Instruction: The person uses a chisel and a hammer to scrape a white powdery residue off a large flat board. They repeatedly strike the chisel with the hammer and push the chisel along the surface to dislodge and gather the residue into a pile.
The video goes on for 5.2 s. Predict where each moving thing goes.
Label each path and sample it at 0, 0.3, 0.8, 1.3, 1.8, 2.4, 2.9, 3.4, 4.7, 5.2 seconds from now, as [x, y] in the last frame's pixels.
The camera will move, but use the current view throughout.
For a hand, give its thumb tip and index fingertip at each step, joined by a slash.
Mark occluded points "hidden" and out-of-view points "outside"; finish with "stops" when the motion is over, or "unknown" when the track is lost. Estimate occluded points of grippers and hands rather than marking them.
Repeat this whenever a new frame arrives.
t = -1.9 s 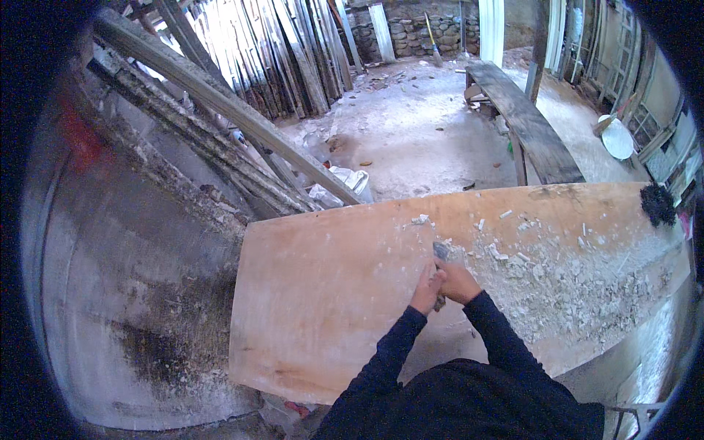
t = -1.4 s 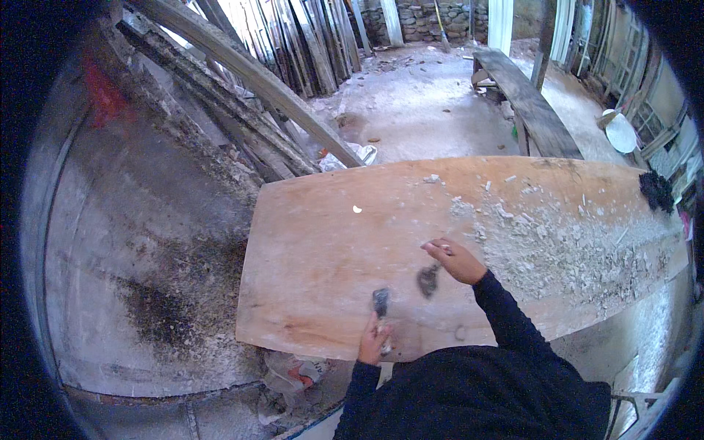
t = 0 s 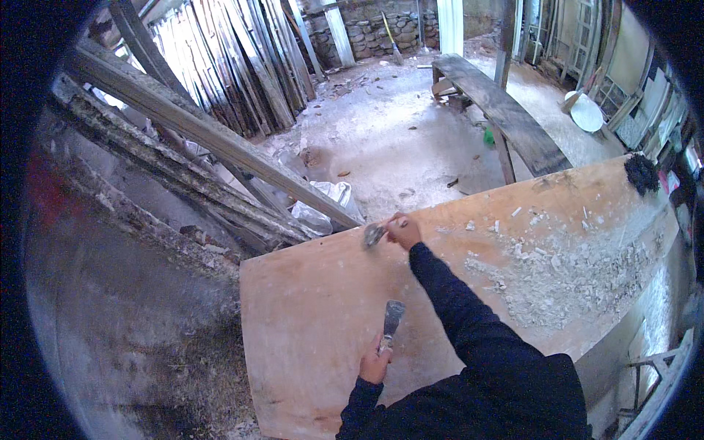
metal putty scraper: [389, 328] [387, 311] [410, 320] [385, 334] [426, 228] [426, 227] [421, 213] [402, 278] [411, 276] [410, 252]
worn paintbrush with red-white handle: [382, 230] [488, 226] [420, 214] [557, 247] [523, 280] [503, 286] [506, 292] [455, 262] [486, 297] [489, 295]
left hand: [389, 350]/[382, 331] [386, 335]/[379, 314] [407, 343]/[400, 322] [393, 353]/[383, 336] [432, 239]/[427, 232] [431, 235]/[427, 232] [424, 221]/[419, 217] [403, 287]/[399, 275] [415, 287]/[410, 278] [414, 261]/[410, 256]
right hand: [387, 225]/[388, 224] [493, 220]/[495, 223] [429, 209]/[431, 210] [564, 235]/[567, 236] [534, 278]/[534, 283] [510, 289]/[513, 289] [511, 294]/[515, 295] [460, 264]/[464, 265] [492, 299]/[494, 299] [495, 298]/[498, 297]

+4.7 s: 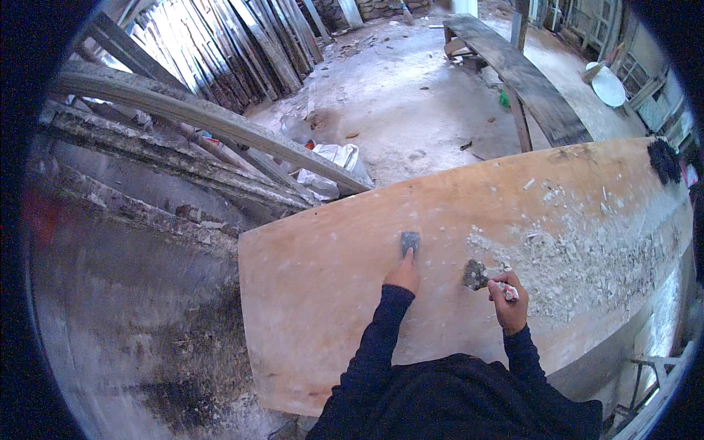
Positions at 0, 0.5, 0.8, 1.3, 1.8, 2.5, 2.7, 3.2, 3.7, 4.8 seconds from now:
metal putty scraper: [409, 250] [410, 223] [398, 307] [398, 263] [391, 268] [396, 276] [393, 268] [396, 255] [400, 254] [397, 239]
worn paintbrush with red-white handle: [487, 282] [490, 280] [490, 285] [484, 307] [483, 326] [479, 332] [471, 332] [472, 328] [471, 319] [465, 310]
left hand: [413, 262]/[409, 251] [413, 233]/[410, 227] [400, 322]/[397, 306] [403, 276]/[400, 262] [394, 281]/[393, 271] [398, 290]/[396, 276] [398, 285]/[395, 270] [398, 269]/[395, 255] [404, 269]/[401, 255] [403, 254]/[399, 242]
right hand: [493, 285]/[496, 285] [496, 285]/[500, 284] [498, 289]/[501, 288] [489, 312]/[494, 310] [489, 330]/[495, 328] [481, 336]/[489, 334] [476, 337]/[484, 334] [474, 332]/[481, 329] [473, 321]/[479, 319] [461, 310]/[469, 306]

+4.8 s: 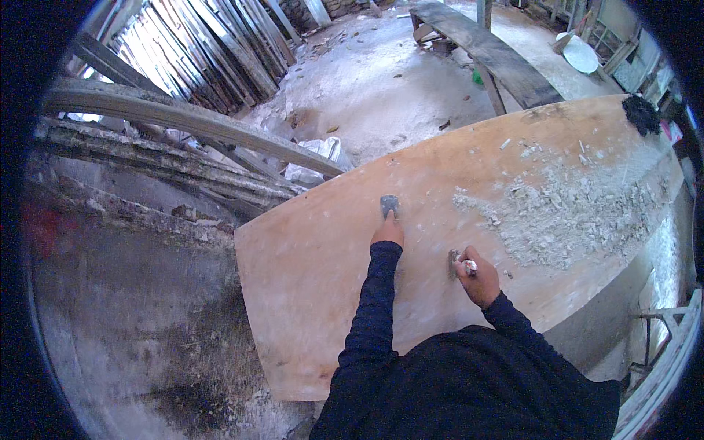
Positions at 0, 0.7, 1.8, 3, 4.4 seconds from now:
metal putty scraper: [389, 210] [393, 225] [353, 319] [381, 329] [395, 279]
worn paintbrush with red-white handle: [462, 264] [466, 266] [444, 201] [538, 228] [464, 296]
left hand: [397, 223]/[392, 214] [398, 237]/[393, 226] [358, 336]/[349, 321] [386, 346]/[376, 328] [400, 293]/[393, 279]
right hand: [459, 264]/[466, 260] [464, 266]/[470, 263] [448, 194]/[448, 195] [538, 223]/[541, 223] [464, 295]/[470, 292]

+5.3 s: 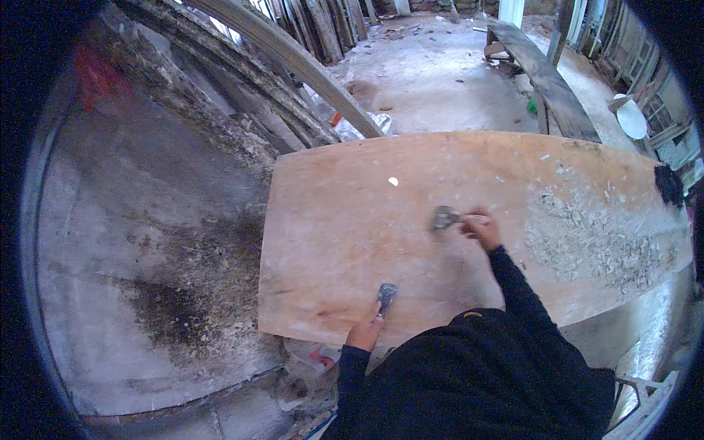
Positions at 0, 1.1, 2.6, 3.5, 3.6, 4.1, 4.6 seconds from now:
metal putty scraper: [384, 301] [355, 318] [398, 287] [482, 309] [488, 326] [492, 337] [495, 333]
worn paintbrush with red-white handle: [456, 219] [510, 261] [422, 313] [547, 321] [560, 316] [610, 305] [610, 305]
left hand: [382, 320]/[378, 304] [350, 336]/[349, 322] [392, 309]/[382, 285] [478, 331]/[472, 311] [480, 346]/[475, 326] [480, 353]/[479, 338] [484, 347]/[486, 331]
right hand: [465, 219]/[466, 216] [518, 258]/[520, 258] [435, 317]/[436, 307] [555, 324]/[555, 319] [567, 318]/[567, 315] [613, 303]/[615, 305] [612, 304]/[614, 305]

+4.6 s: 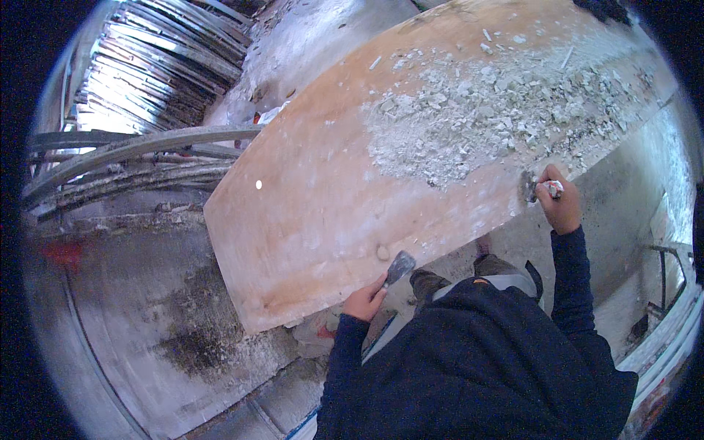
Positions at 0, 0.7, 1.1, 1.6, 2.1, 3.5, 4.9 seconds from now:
metal putty scraper: [395, 273] [425, 245] [462, 230] [485, 224] [481, 230] [527, 195] [402, 214]
worn paintbrush with red-white handle: [540, 188] [549, 185] [552, 193] [566, 190] [587, 190] [617, 198] [512, 195]
left hand: [384, 292]/[384, 273] [412, 260]/[416, 242] [445, 247]/[449, 227] [466, 242]/[472, 224] [472, 245]/[475, 225] [517, 210]/[518, 192] [409, 237]/[398, 221]
right hand: [543, 185]/[547, 185] [555, 182]/[559, 184] [559, 191]/[562, 193] [573, 189]/[575, 193] [593, 190]/[595, 193] [622, 201]/[623, 204] [522, 208]/[518, 201]

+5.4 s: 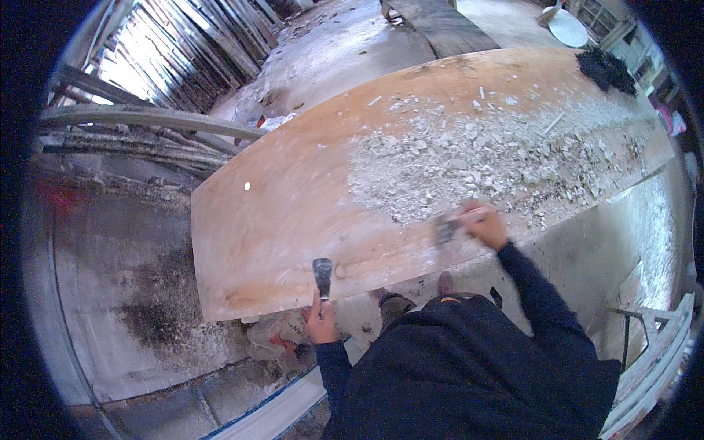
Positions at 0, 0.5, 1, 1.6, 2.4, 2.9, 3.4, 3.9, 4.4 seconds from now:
metal putty scraper: [322, 284] [310, 272] [321, 279] [338, 279] [350, 281] [357, 280] [359, 277] [355, 276] [357, 283]
worn paintbrush with red-white handle: [458, 222] [404, 253] [512, 229] [506, 236] [579, 189] [582, 193] [544, 201] [494, 219] [548, 187]
left hand: [327, 304]/[316, 292] [316, 294]/[305, 281] [326, 300]/[312, 284] [341, 300]/[330, 286] [353, 303]/[343, 289] [359, 303]/[349, 289] [359, 300]/[350, 286] [355, 297]/[345, 283] [356, 305]/[348, 293]
right hand: [461, 221]/[463, 218] [410, 253]/[412, 249] [516, 224]/[520, 225] [513, 232]/[517, 231] [576, 187]/[580, 185] [578, 184]/[583, 186] [545, 194]/[547, 195] [503, 213]/[507, 212] [548, 184]/[551, 188]

